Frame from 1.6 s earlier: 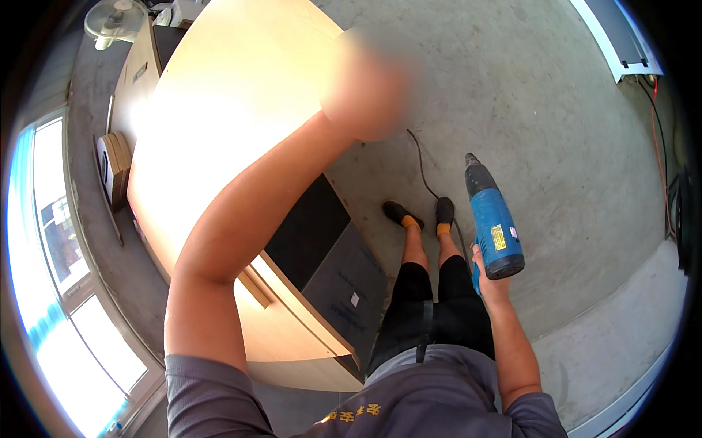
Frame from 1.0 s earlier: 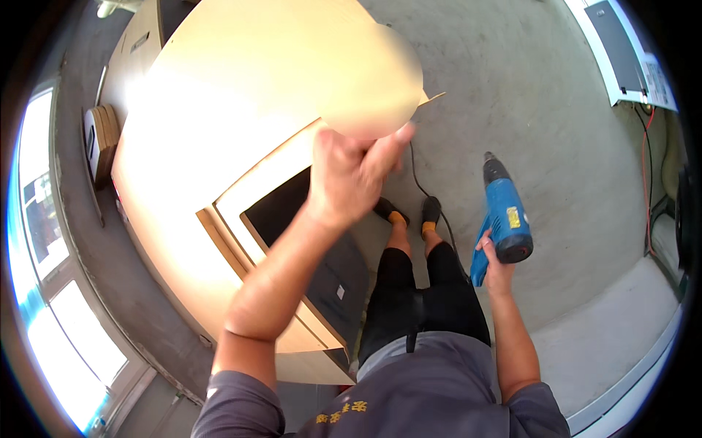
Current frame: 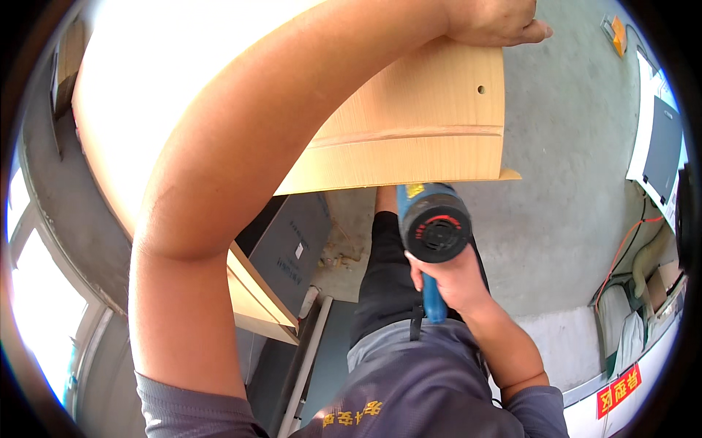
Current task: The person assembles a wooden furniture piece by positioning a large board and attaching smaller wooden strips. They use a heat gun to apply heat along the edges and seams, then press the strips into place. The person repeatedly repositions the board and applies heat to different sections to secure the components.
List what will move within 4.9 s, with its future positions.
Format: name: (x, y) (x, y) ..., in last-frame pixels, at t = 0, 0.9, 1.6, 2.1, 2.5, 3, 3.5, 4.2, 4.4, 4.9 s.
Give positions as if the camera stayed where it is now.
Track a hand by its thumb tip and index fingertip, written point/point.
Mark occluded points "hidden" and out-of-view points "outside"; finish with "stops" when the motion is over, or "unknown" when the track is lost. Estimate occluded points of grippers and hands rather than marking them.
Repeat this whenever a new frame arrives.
blue and black heat gun: (430, 216) (486, 212) (437, 213) (417, 203) (531, 277) (438, 308) (457, 293) (351, 284) (381, 278) (462, 269)
left hand: (537, 29)/(482, 11) (528, 21)/(470, 9) (524, 17)/(469, 2) (517, 9)/outside outside (126, 165)/(118, 159) (125, 161)/(116, 159) stops
right hand: (413, 255)/(413, 246) (455, 250)/(458, 241) (419, 253)/(422, 235) (415, 238)/(421, 211) (477, 305)/(488, 287) (419, 346)/(427, 335) (434, 323)/(443, 315) (366, 308)/(368, 299) (376, 311)/(384, 302) (444, 301)/(448, 297)

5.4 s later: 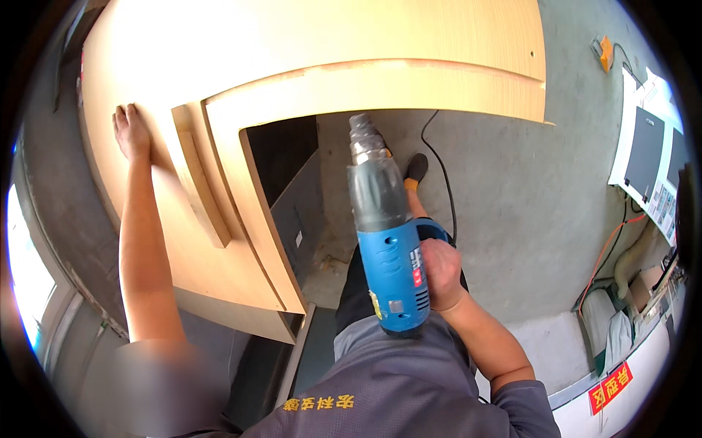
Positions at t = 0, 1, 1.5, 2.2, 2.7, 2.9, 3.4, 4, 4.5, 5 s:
blue and black heat gun: (387, 237) (383, 227) (482, 220) (388, 236) (479, 235) (386, 235) (481, 238) (383, 173) (382, 175) (423, 177)
left hand: (129, 105)/(117, 105) (127, 104)/(117, 104) (127, 105)/(116, 105) (129, 104)/(117, 105) (129, 107)/(118, 107) (129, 106)/(118, 107) (128, 108)/(117, 108) outside outside outside
right hand: (404, 264)/(414, 252) (405, 250)/(412, 242) (469, 247)/(481, 241) (405, 263)/(413, 253) (464, 265)/(469, 258) (406, 271)/(413, 256) (488, 270)/(463, 258) (363, 212)/(363, 209) (362, 213)/(362, 195) (412, 219)/(408, 189)

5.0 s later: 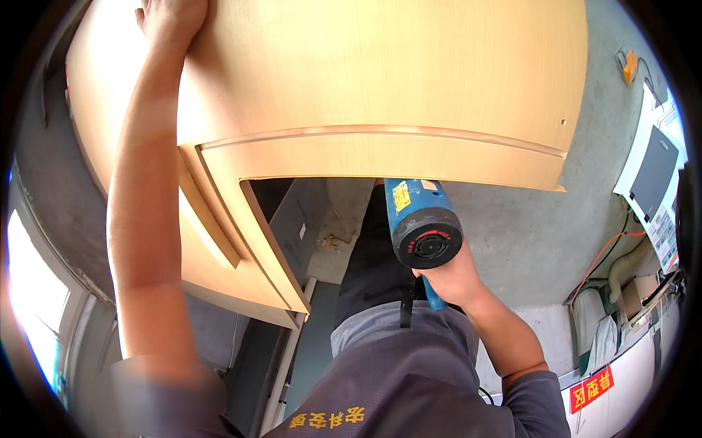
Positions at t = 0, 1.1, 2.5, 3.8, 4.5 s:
blue and black heat gun: (421, 218) (421, 224) (433, 226) (464, 226) (471, 227)
right hand: (406, 259)/(406, 228) (405, 268)/(405, 246) (424, 273)/(421, 238) (448, 264)/(451, 226) (458, 267)/(459, 230)

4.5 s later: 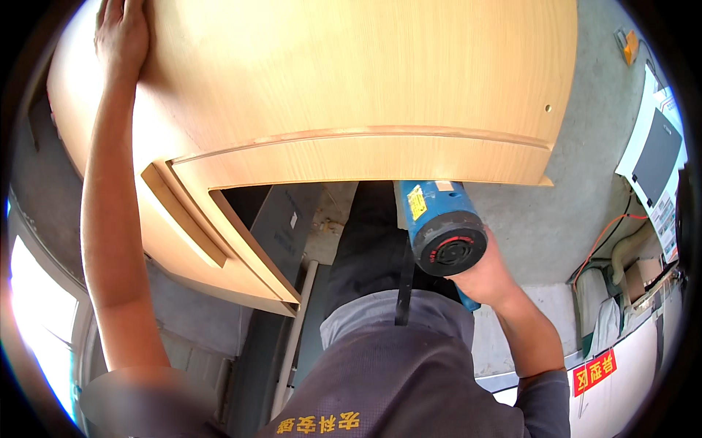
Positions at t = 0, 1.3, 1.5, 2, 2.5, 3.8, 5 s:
blue and black heat gun: (442, 220) (479, 219) (468, 218) (497, 216) (505, 217) (520, 220) (408, 217)
right hand: (427, 262)/(431, 223) (457, 257)/(459, 227) (459, 257)/(461, 229) (479, 251)/(484, 222) (487, 255)/(492, 225) (501, 261)/(505, 231) (398, 264)/(401, 223)

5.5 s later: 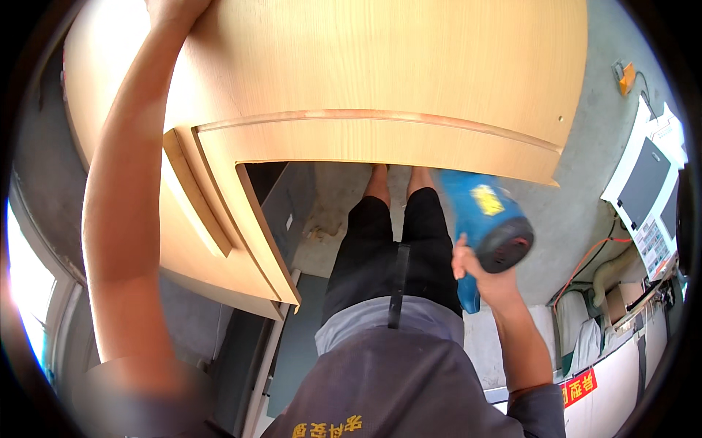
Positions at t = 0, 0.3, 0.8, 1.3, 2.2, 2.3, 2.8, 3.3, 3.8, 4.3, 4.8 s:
blue and black heat gun: (485, 218) (489, 255) (456, 250) (407, 243) (408, 253) (433, 259) (424, 249) (365, 248) (461, 256) (337, 245) (463, 248)
left hand: outside outside (144, 30)/(125, 20) (149, 29)/(129, 18) (151, 32)/(129, 21) (152, 34)/(131, 21) (146, 32)/(126, 21) (147, 32)/(127, 20) (144, 31)/(124, 22) (145, 33)/(129, 22) (136, 35)/(120, 25)
right hand: (456, 257)/(458, 245) (472, 283)/(477, 273) (450, 270)/(459, 269) (412, 270)/(422, 267) (407, 278)/(416, 276) (425, 282)/(435, 280) (426, 275)/(433, 270) (379, 276)/(385, 269) (445, 279)/(454, 272) (364, 269)/(368, 263) (446, 272)/(457, 265)

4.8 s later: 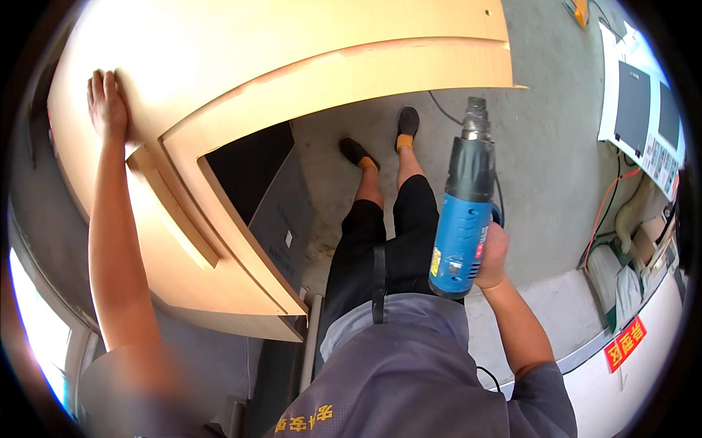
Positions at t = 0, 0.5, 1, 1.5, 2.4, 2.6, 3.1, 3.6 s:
blue and black heat gun: (465, 207) (310, 246) (464, 219) (324, 250) (320, 251) (353, 242) (489, 225) (590, 189)
left hand: (108, 77)/(95, 72) (108, 73)/(95, 70) (112, 69)/(99, 70) (119, 49)/(97, 65) (120, 51)/(99, 65) (120, 51)/(98, 64) (118, 56)/(96, 68) (121, 62)/(100, 73)
right hand: (455, 239)/(464, 228) (359, 266)/(358, 255) (443, 260)/(451, 246) (366, 277)/(368, 264) (365, 278)/(367, 266) (380, 277)/(388, 268) (466, 265)/(472, 257) (577, 239)/(584, 215)

